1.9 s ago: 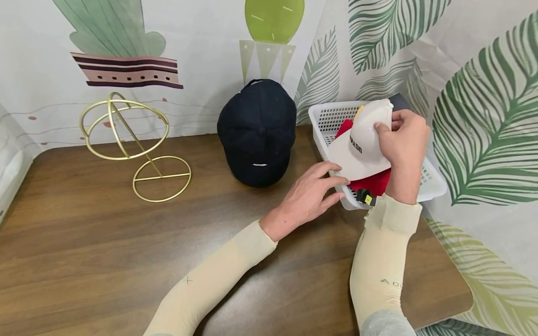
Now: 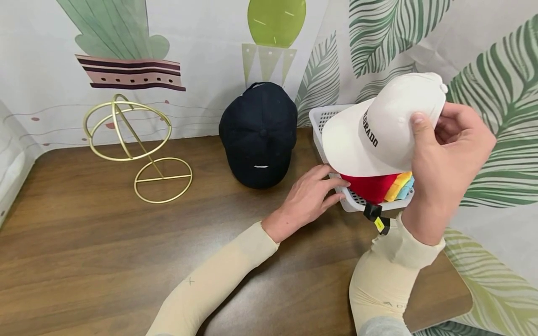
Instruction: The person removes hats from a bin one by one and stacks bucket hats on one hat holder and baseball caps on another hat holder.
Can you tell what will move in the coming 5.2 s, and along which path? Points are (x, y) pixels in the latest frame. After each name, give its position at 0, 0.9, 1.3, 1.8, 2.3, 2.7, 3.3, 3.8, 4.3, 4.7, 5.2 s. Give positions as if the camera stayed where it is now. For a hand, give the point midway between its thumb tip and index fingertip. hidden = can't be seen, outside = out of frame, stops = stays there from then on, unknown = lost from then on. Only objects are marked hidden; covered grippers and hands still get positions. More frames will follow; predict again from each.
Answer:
white baseball cap: (382, 126) (386, 127) (386, 127) (370, 132) (335, 151) (316, 150) (312, 152) (313, 159) (287, 121) (286, 111) (278, 108)
left hand: (339, 191) (333, 189) (307, 204) (285, 199) (266, 177) (262, 182) (256, 179) (253, 185) (224, 169) (231, 159) (227, 157)
right hand: (413, 113) (426, 117) (429, 122) (415, 124) (391, 131) (367, 129) (359, 125) (374, 127) (359, 130) (313, 147) (247, 169)

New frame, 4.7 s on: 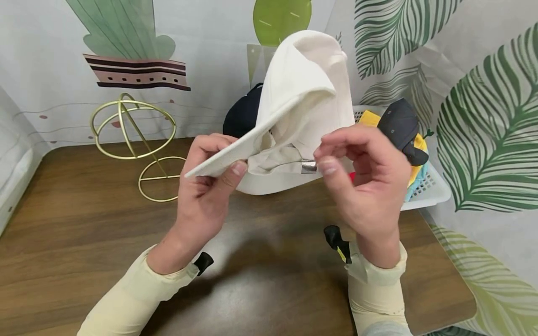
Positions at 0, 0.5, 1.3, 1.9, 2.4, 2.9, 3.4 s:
white baseball cap: (290, 112) (282, 109) (271, 108) (265, 106) (287, 102) (298, 105) (300, 102)
left hand: (235, 159) (231, 157) (223, 152) (210, 146) (206, 142) (205, 143) (207, 146)
right hand: (317, 148) (251, 169) (270, 164) (344, 146) (408, 122) (430, 113) (416, 109)

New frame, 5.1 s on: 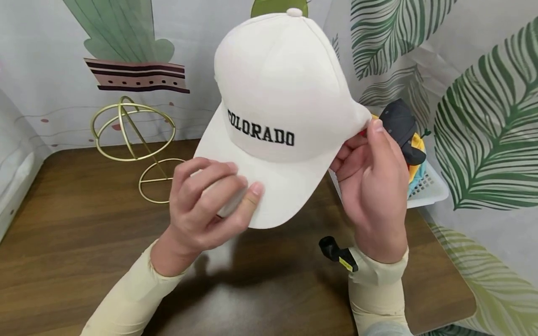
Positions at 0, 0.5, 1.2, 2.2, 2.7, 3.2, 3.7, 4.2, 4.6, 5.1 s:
white baseball cap: (276, 119) (294, 135) (294, 144) (278, 157) (270, 152) (265, 140) (265, 128) (265, 119) (264, 117) (261, 122)
left hand: (249, 189) (276, 203) (269, 219) (205, 132) (203, 124) (199, 113) (200, 98) (207, 86) (211, 81) (211, 86)
right hand: (351, 118) (358, 117) (360, 106) (344, 110) (332, 105) (323, 98) (318, 89) (315, 83) (308, 84) (297, 91)

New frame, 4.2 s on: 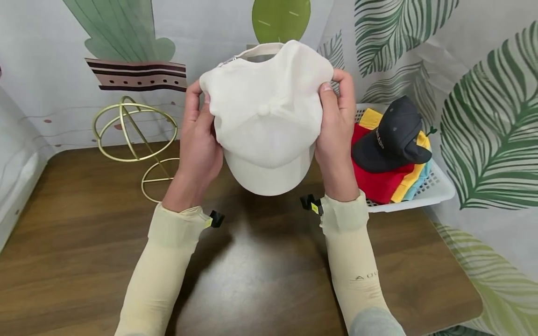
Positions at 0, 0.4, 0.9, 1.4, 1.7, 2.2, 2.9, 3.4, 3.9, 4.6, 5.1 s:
white baseball cap: (266, 119) (266, 117) (263, 121) (265, 124) (266, 127) (267, 134) (266, 137) stops
left hand: (208, 86) (212, 80) (212, 85) (217, 95) (220, 102) (224, 112) (224, 118) stops
right hand: (318, 82) (310, 82) (299, 89) (298, 96) (296, 103) (297, 111) (297, 116) (296, 117) (296, 115) (298, 114) (300, 112)

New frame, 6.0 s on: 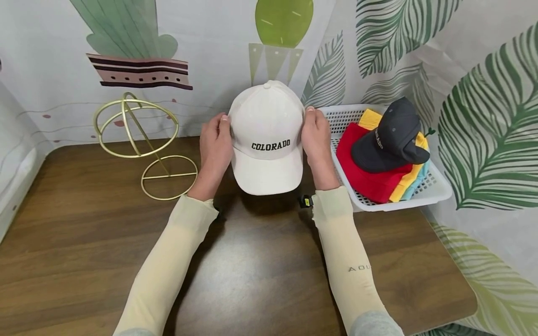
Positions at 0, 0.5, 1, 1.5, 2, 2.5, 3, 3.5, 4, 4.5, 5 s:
left hand: (224, 119) (221, 113) (227, 111) (235, 112) (253, 118) (266, 125) (302, 149) (332, 177) (338, 187) (346, 193) (346, 197)
right hand: (301, 114) (302, 111) (320, 98) (336, 88) (364, 85) (391, 84) (402, 90) (406, 97) (413, 105) (412, 117) (409, 119)

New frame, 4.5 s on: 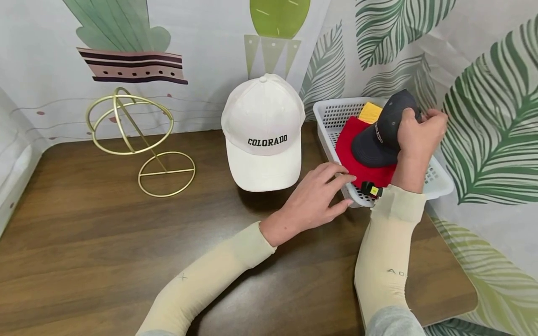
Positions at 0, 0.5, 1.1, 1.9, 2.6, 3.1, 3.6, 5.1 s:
dark gray baseball cap: (384, 133) (383, 132) (382, 131) (380, 131) (377, 132) (379, 124) (385, 121) hidden
right hand: (413, 110) (410, 112) (403, 112) (400, 110) (403, 106) (407, 103) (418, 98) (436, 99)

